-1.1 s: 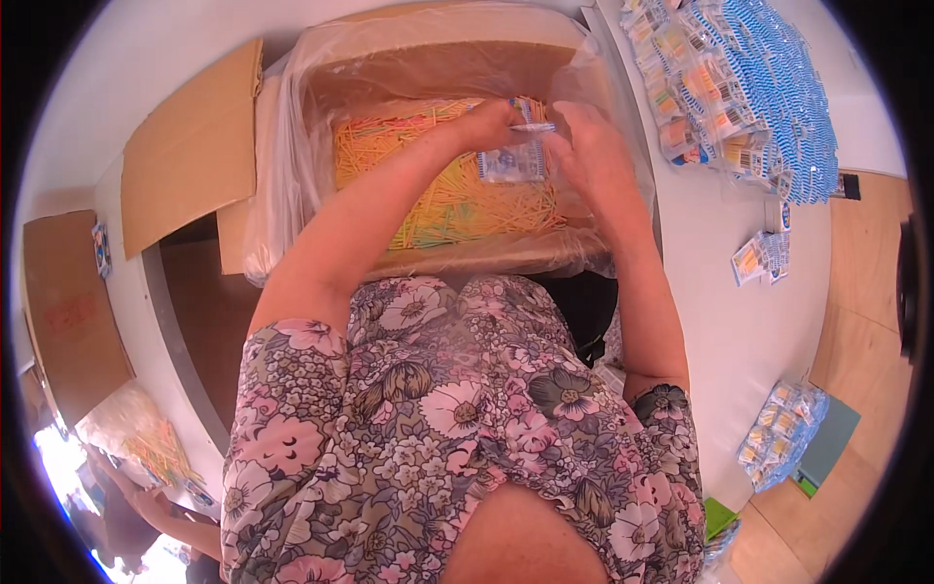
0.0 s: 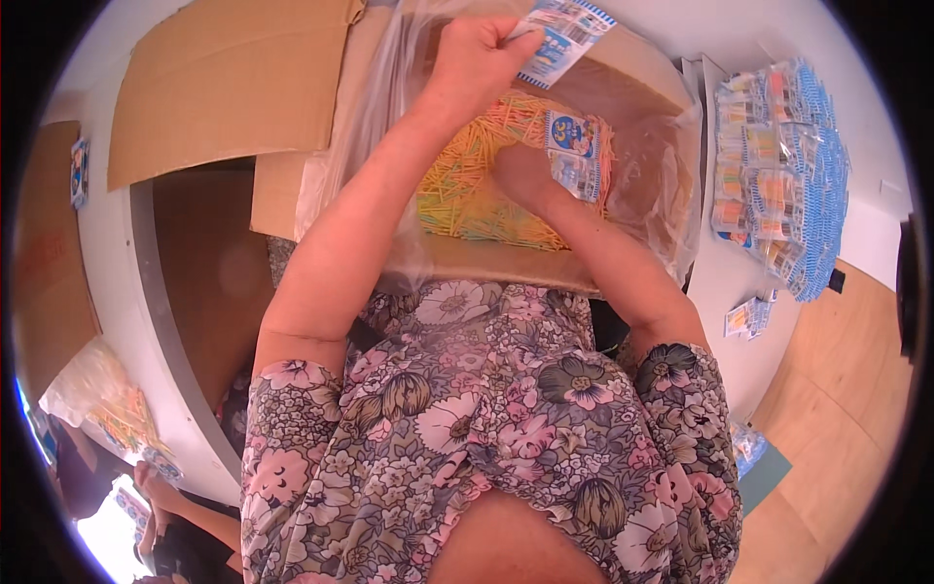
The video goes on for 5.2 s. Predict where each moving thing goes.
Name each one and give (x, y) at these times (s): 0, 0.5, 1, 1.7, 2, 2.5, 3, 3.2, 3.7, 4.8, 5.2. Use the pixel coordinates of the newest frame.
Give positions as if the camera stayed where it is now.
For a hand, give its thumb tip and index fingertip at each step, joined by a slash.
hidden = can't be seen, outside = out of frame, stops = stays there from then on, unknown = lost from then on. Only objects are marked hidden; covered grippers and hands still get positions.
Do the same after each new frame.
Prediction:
blue and white plastic packet: (562, 41) (551, 24) (531, 9) (537, 0) (560, 48) (622, 205) (607, 208) (593, 212) (601, 159) (597, 165) (599, 167)
bunch of yellow sticks: hidden hidden (517, 121) (566, 113) (593, 109) (620, 138) (587, 140) (591, 153) hidden (695, 215) (679, 232)
left hand: (533, 41)/(537, 41) (533, 30)/(537, 37) (512, 15)/(522, 13) (511, 10)/(523, 13) (525, 41)/(536, 45) (581, 186)/(584, 185) (556, 173)/(559, 167) (555, 180)/(560, 175) (543, 145)/(549, 145) (560, 151)/(566, 148) (554, 147)/(556, 147)
right hand: (504, 169)/(507, 169) (489, 154)/(497, 148) (510, 107)/(497, 116) (503, 74)/(503, 80) (580, 71)/(567, 82) (587, 112)/(587, 91) (612, 138)/(605, 139) (580, 131)/(579, 132) (573, 219)/(580, 218) (666, 139)/(669, 164) (646, 158)/(653, 180)

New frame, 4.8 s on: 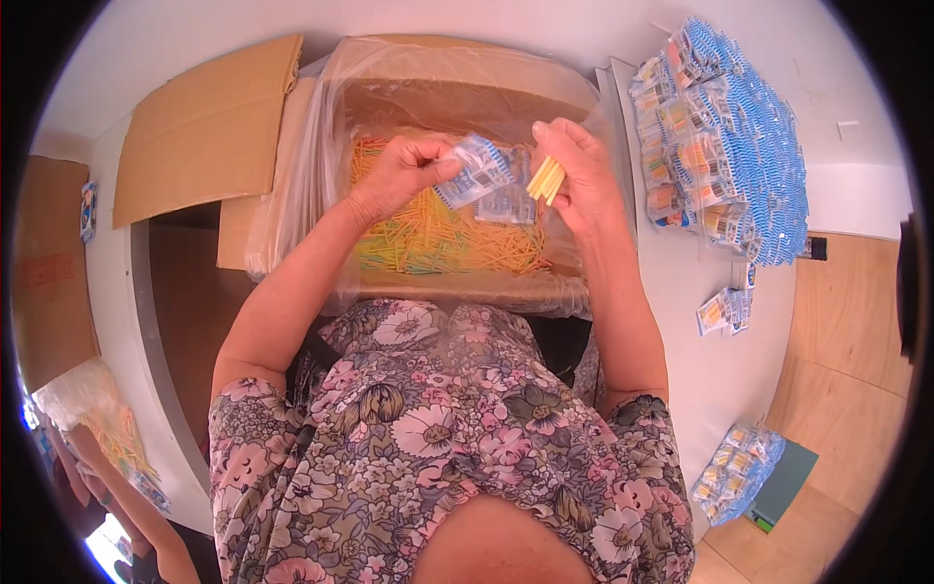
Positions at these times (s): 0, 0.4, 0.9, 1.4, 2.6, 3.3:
blue and white plastic packet: (473, 169) (476, 171) (480, 171) (469, 172) (717, 318) (717, 310)
bunch of yellow sticks: (549, 177) (539, 198) (533, 180) (475, 164) (718, 320) (719, 310)
blue and white plastic packet: hidden hidden hidden hidden (504, 164) (534, 185)
left hand: (462, 173)/(471, 170) (458, 170)/(461, 171) (463, 180)/(467, 172) (461, 175)/(472, 169) (495, 184)/(498, 155) (529, 182)/(542, 177)
right hand: (540, 131)/(552, 154) (529, 155)/(541, 173) (523, 136)/(534, 156) (487, 128)/(501, 139) (712, 318)/(726, 310) (585, 199)/(590, 190)

